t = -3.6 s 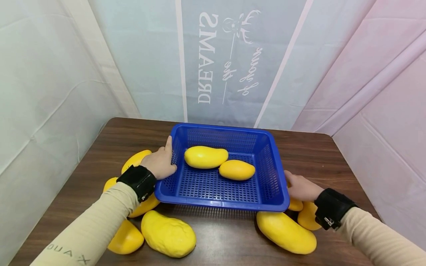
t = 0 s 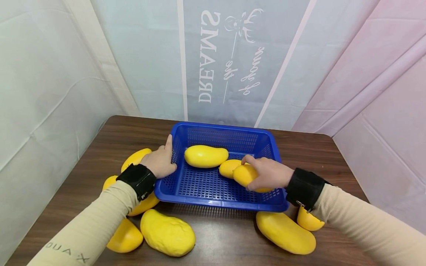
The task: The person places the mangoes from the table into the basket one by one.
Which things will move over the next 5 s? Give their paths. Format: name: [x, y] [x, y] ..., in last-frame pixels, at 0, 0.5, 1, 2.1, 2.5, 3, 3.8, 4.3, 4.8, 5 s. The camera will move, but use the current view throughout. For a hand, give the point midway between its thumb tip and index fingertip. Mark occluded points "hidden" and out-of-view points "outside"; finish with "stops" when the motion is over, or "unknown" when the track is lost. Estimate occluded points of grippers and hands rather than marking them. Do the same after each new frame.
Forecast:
medium orange-yellow mango: [252, 178] [251, 183] [252, 186] [247, 188] stops
right hand: [247, 178] [246, 184] [246, 186] [243, 189] [243, 190] [244, 191] [259, 185] [278, 186] [292, 196] [295, 198]

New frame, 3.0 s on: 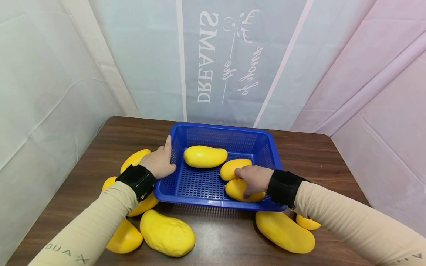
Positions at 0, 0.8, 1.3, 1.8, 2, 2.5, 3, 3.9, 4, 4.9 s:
small orange-yellow mango: [308, 220] [308, 220] [308, 220] [308, 220] [308, 220] [308, 220] [311, 215] [306, 211] [307, 210] [306, 202]
right hand: [243, 191] [258, 185] [278, 185] [292, 195] [295, 197] [308, 208] [308, 219] [304, 215] [304, 214] [303, 204]

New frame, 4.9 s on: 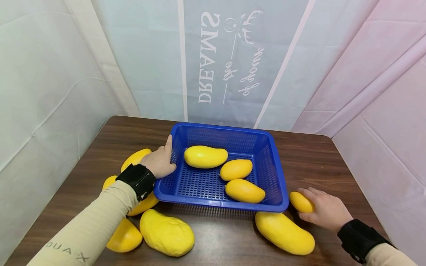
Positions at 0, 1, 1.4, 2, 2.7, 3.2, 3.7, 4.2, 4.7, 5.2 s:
small orange-yellow mango: [305, 203] [302, 175] [294, 167] [272, 153] [250, 143] [242, 137] [238, 139] [235, 146] stops
right hand: [303, 206] [301, 176] [292, 168] [271, 153] [248, 144] [240, 138] [236, 140] [234, 145] stops

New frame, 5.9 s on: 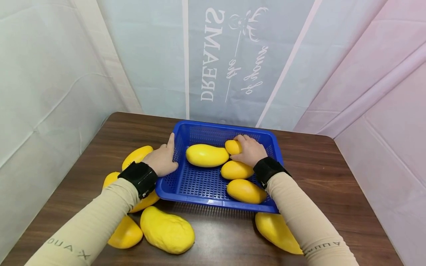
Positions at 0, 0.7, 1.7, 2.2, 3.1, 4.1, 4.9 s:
right hand: [236, 149] [234, 151] [234, 153] [234, 153] [235, 150] [250, 155] [267, 185]

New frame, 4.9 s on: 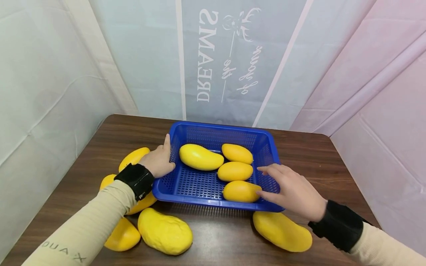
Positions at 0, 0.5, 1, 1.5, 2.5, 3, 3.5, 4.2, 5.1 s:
large long yellow mango: [282, 231] [282, 231] [282, 231] [282, 231] [274, 229] [277, 232] [280, 237] [287, 228] [259, 187]
right hand: [263, 184] [274, 213] [284, 224] [278, 224] [267, 220] [269, 230] [272, 239] [279, 229] [253, 186]

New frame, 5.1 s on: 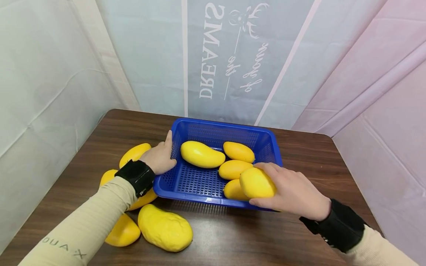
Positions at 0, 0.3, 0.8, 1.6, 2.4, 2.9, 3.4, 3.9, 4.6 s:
large long yellow mango: [265, 188] [253, 177] [239, 170] [218, 166] [198, 168] [198, 173] [193, 175] [191, 177] [193, 180]
right hand: [255, 186] [244, 174] [229, 166] [209, 164] [190, 168] [189, 172] [184, 176] [183, 178] [184, 181]

